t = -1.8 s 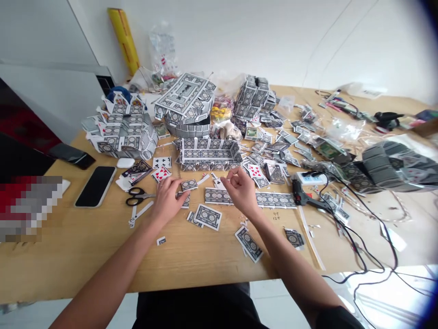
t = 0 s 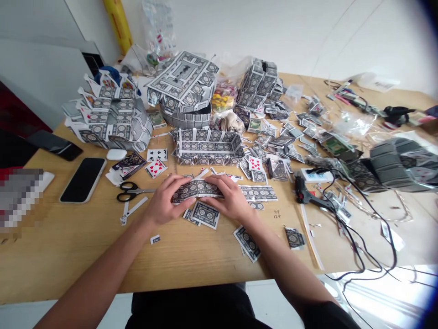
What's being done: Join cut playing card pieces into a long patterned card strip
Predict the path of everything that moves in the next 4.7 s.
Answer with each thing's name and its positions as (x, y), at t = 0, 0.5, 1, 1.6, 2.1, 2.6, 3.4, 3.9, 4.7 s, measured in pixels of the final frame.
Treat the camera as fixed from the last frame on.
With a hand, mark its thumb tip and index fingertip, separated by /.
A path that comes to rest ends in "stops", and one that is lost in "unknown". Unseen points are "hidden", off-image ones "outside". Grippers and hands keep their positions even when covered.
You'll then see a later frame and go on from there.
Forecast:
long patterned card strip: (233, 191) (231, 196) (232, 198) (230, 192) (236, 191) (235, 193) (247, 187) stops
clubs playing card: hidden hidden hidden hidden (195, 192) (192, 194) (186, 187) (190, 190) (197, 177)
spades playing card: (205, 216) (205, 216) (205, 216) (205, 216) (205, 216) (205, 216) (205, 216) (210, 202) (201, 196)
folded patterned card sleeve: hidden (187, 177) (187, 177) (187, 177) (187, 177) (187, 177) (187, 177) (187, 177) (183, 196)
left hand: (192, 198)/(194, 179) (195, 202)/(195, 186) (193, 215)/(193, 194) (196, 204)/(197, 186) (199, 209)/(196, 179) (194, 202)/(196, 186) (181, 184)/(179, 177) (183, 186)/(183, 179) (198, 209)/(194, 177)
right hand: (201, 201)/(201, 181) (200, 202)/(197, 188) (197, 214)/(196, 195) (200, 207)/(197, 186) (204, 204)/(200, 184) (202, 207)/(197, 185) (205, 202)/(202, 187) (204, 207)/(198, 199) (206, 186)/(211, 189)

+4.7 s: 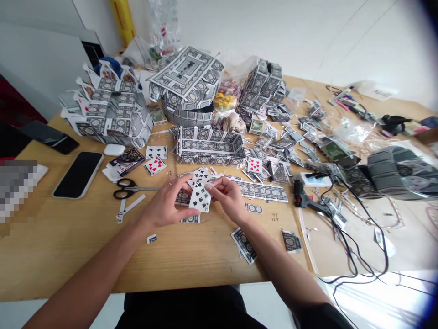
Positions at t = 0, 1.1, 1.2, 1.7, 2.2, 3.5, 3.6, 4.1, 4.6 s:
spades playing card: (201, 196) (212, 187) (210, 185) (214, 193) (212, 194) (214, 197) (213, 197) (213, 199) (209, 199)
left hand: (197, 209)/(195, 176) (184, 202)/(191, 193) (188, 205)/(193, 191) (193, 205)/(194, 186) (193, 201)/(193, 181) (193, 203)/(198, 191) (193, 203)/(198, 191) (194, 201)/(197, 192) (193, 199)/(197, 197)
right hand: (206, 186)/(211, 189) (217, 177)/(219, 176) (214, 181)/(218, 175) (211, 184)/(209, 178) (203, 194)/(202, 188) (205, 199)/(202, 199) (205, 199)/(201, 200) stops

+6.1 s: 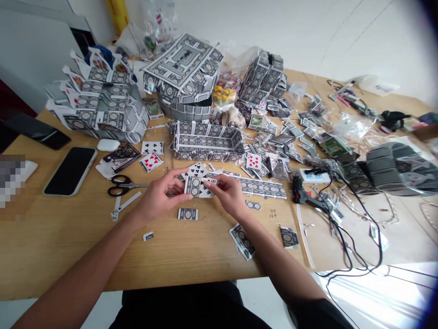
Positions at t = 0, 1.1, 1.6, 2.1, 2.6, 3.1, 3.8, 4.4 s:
spades playing card: (200, 187) (193, 193) (175, 173) (175, 173) (179, 177) (174, 175) (176, 179) (174, 180)
folded patterned card sleeve: (193, 186) (192, 193) (175, 173) (175, 173) (180, 176) (175, 175) (178, 179) (176, 179)
folded patterned card piece: (174, 191) (174, 191) (174, 191) (174, 191) (188, 195) (199, 187) (208, 182) (208, 177)
small patterned card piece: (188, 214) (188, 214) (188, 214) (191, 204) (190, 211) stops
left hand: (191, 196)/(188, 172) (193, 203)/(192, 181) (180, 182)/(171, 164) (181, 184)/(172, 164) (187, 187)/(178, 171) (183, 184)/(173, 166) (181, 185)/(176, 173) (182, 186)/(174, 174)
right hand: (204, 182)/(208, 187) (200, 186)/(206, 194) (186, 228)/(182, 208) (194, 208)/(187, 205) (185, 215)/(186, 208) (197, 195)/(196, 184) (215, 173)/(204, 171) (217, 172)/(213, 176)

